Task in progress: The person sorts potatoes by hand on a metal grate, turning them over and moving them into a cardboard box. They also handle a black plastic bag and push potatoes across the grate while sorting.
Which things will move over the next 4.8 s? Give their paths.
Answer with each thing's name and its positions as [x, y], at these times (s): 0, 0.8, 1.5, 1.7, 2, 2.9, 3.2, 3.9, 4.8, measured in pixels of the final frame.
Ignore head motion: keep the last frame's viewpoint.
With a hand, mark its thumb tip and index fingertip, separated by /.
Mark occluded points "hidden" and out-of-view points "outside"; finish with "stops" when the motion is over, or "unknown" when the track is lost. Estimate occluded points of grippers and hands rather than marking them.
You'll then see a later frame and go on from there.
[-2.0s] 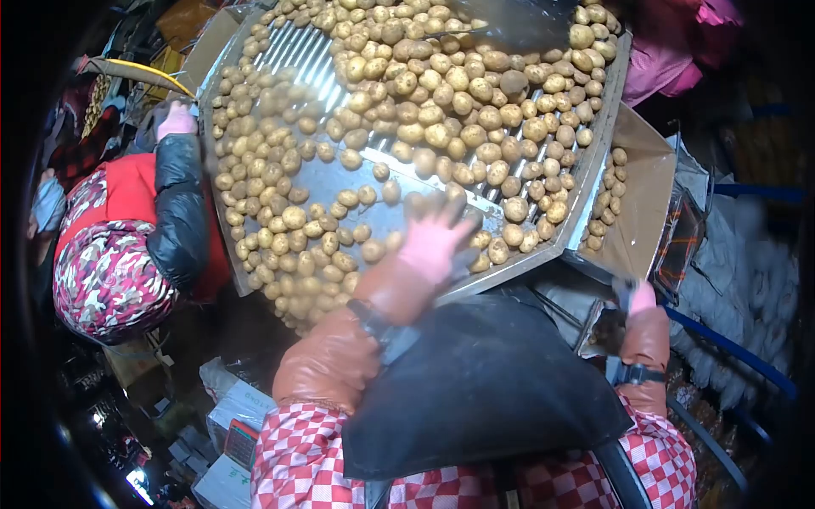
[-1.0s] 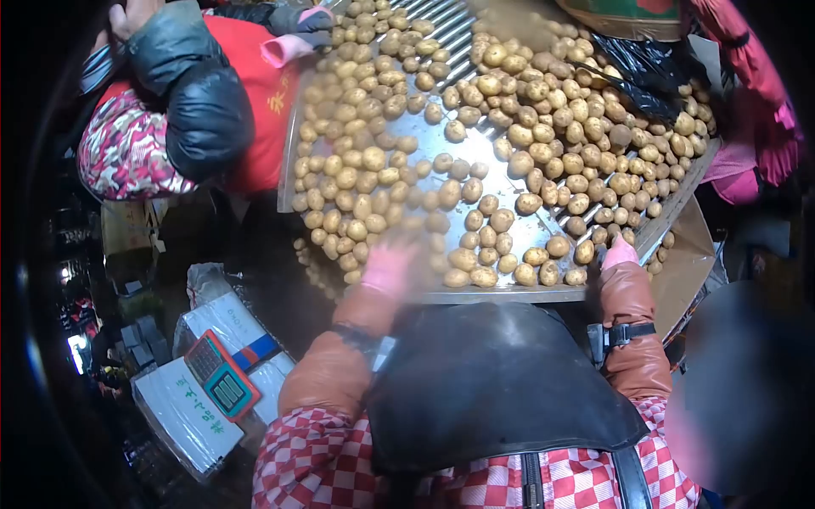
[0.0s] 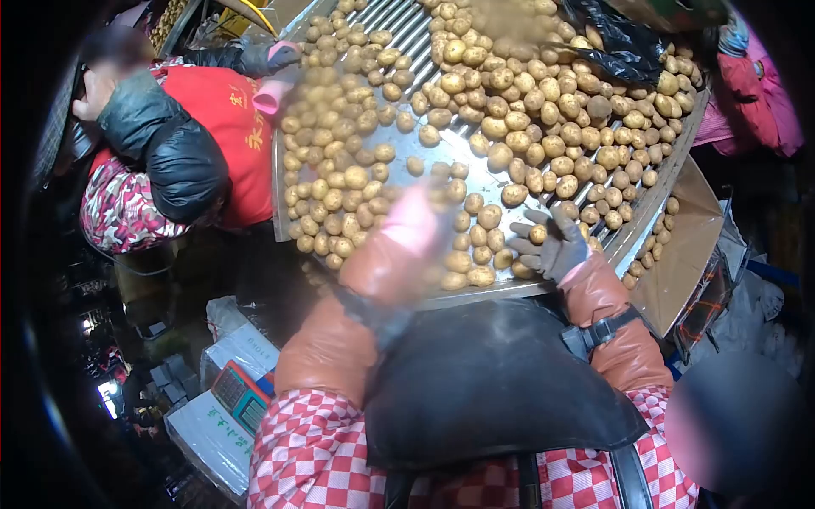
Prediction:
oval yellow potato: hidden hidden hidden hidden hidden hidden [436, 187] [503, 209] hidden
left hand: [457, 199]/[452, 179] [432, 183]/[429, 179] [308, 305]/[310, 295] [304, 362]/[283, 362] [336, 230]/[313, 210] [381, 177]/[373, 159] [395, 150]/[393, 139] [414, 146]/[400, 131] [467, 236]/[468, 205]
right hand: [560, 204]/[523, 211] [632, 371]/[629, 364] [542, 184]/[537, 161] [513, 149]/[527, 114] [463, 252]/[452, 223] [486, 203]/[480, 191] [448, 154]/[435, 149] [487, 172]/[470, 170] [619, 206]/[619, 192]

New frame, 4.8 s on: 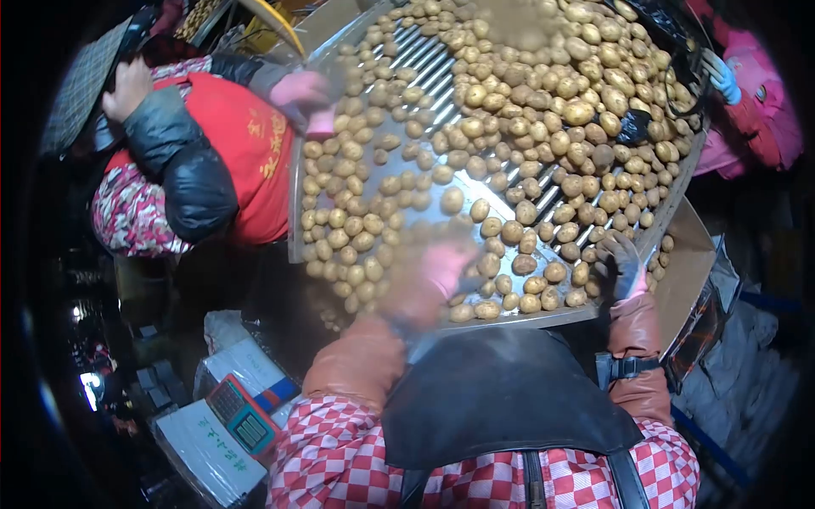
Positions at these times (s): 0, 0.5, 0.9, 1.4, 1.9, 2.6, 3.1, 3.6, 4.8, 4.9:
left hand: [477, 274]/[479, 245] [399, 284]/[388, 262] [392, 285]/[392, 262] [455, 214]/[453, 186] [399, 272]/[388, 239] [372, 281]/[362, 255] [415, 192]/[416, 165] [372, 290]/[361, 260] [426, 294]/[439, 272] [446, 306]/[463, 290]
right hand: [617, 249]/[617, 236] [522, 257]/[531, 217] [527, 246]/[523, 245] [497, 289]/[486, 274] [503, 122]/[515, 97] [497, 203]/[484, 192] [509, 263]/[497, 232] [481, 159]/[479, 140] [672, 279]/[677, 272] [648, 266]/[652, 256]

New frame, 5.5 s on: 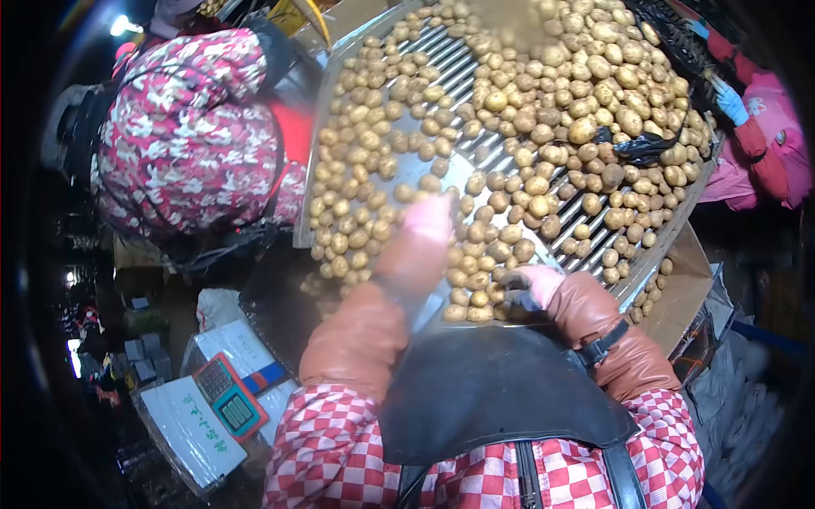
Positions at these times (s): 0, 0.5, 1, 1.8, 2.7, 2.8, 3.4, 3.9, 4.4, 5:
left hand: [444, 218]/[447, 210] [450, 196]/[448, 183] [421, 214]/[428, 208] [401, 232]/[389, 209] [447, 115]/[443, 108] [443, 131]/[438, 125] [459, 219]/[457, 205] [579, 284]/[589, 258] [523, 274]/[525, 273] [404, 253]/[404, 225]
right hand: [509, 295]/[509, 279] [527, 235]/[540, 199] [500, 218]/[491, 207] [462, 109]/[453, 95] [542, 175]/[543, 165] [566, 195]/[566, 184] [762, 333]/[775, 334] [616, 293]/[605, 272] [620, 398]/[625, 390] [594, 283]/[592, 269]

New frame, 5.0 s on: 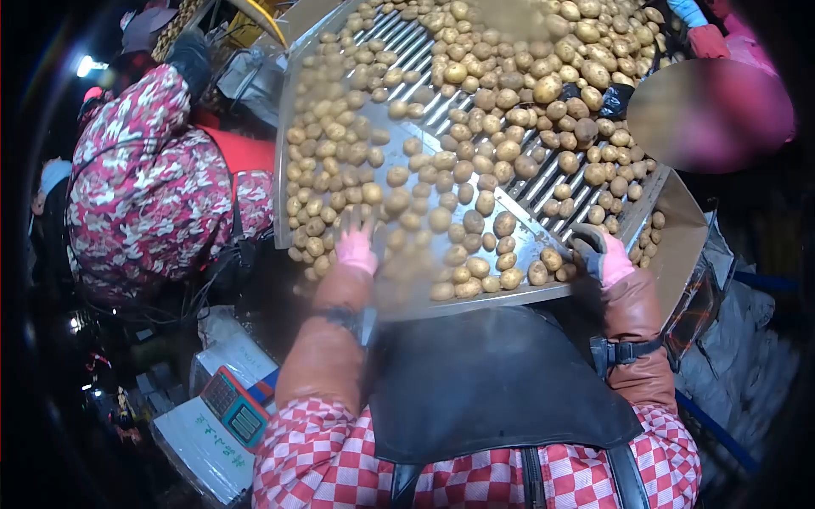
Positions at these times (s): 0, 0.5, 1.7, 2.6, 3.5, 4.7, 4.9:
handful of small potatoes: hidden hidden hidden hidden [485, 163] [491, 221] [501, 221]
left hand: [382, 239]/[377, 211] [372, 282]/[369, 254] [331, 245]/[322, 227] [393, 215]/[383, 198] [388, 228]/[389, 218] [419, 215]/[420, 213] [424, 199]/[422, 197]
right hand: [576, 244]/[572, 229] [492, 250]/[481, 232] [470, 184]/[449, 166] [484, 164]/[479, 155] [466, 147]/[462, 151] [496, 200]/[475, 198] [500, 223]/[485, 196]

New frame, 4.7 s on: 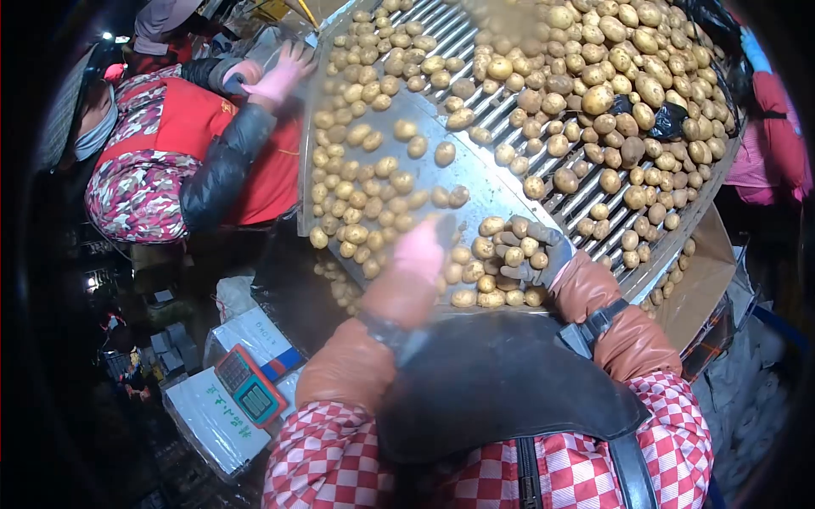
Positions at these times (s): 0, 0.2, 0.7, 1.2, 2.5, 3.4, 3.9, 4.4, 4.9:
handful of small potatoes: [525, 249] [536, 256] [638, 370] [632, 326] hidden hidden hidden hidden hidden
small yellow potato: hidden [460, 198] [476, 194] [642, 308] hidden hidden hidden hidden hidden
left hand: [448, 226]/[449, 222] [455, 210]/[453, 204] [492, 203]/[477, 182] [624, 334]/[644, 300] [429, 282]/[437, 259] [416, 185]/[403, 163] [382, 277]/[375, 256] [373, 213]/[373, 202] [445, 268]/[449, 243]
right hand: [533, 228]/[511, 220] [535, 260]/[523, 224] [641, 367]/[645, 352] [643, 321]/[636, 302] [530, 275]/[538, 238] [527, 256]/[519, 237] [557, 180]/[561, 154] [515, 229]/[506, 214] [550, 226]/[544, 211]

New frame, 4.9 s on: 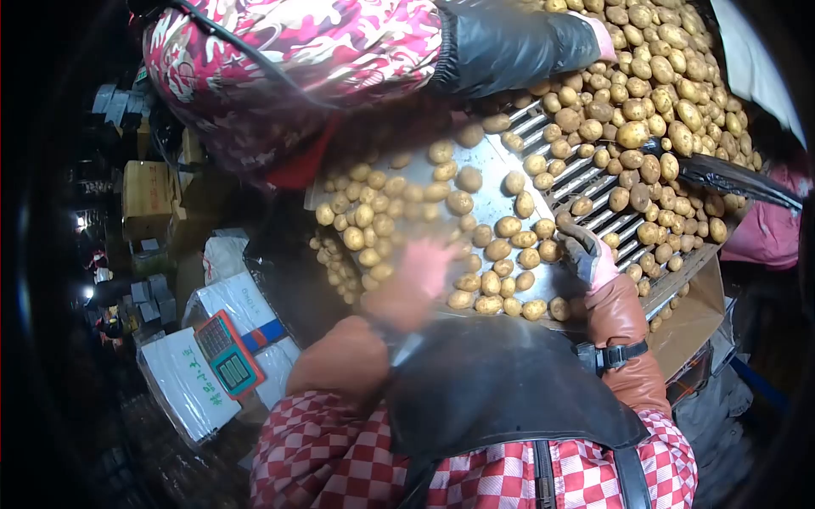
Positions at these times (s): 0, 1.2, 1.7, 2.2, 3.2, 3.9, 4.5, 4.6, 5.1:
oval yellow potato: hidden hidden hidden hidden hidden hidden [480, 144] [484, 147] [552, 240]
left hand: [454, 265]/[463, 241] [443, 171]/[433, 148] [442, 238]/[441, 215] [464, 249]/[476, 221] [457, 160]/[470, 137] [494, 257]/[491, 262] [502, 183]/[494, 164] [510, 191]/[498, 169] [553, 261]/[556, 236]
right hand: [567, 244]/[563, 228] [521, 271]/[511, 242] [534, 138]/[540, 109] [546, 250]/[547, 223] [538, 265]/[533, 251] [578, 263]/[565, 260] [635, 310]/[632, 291] [602, 288]/[607, 269] [598, 262]/[589, 243]

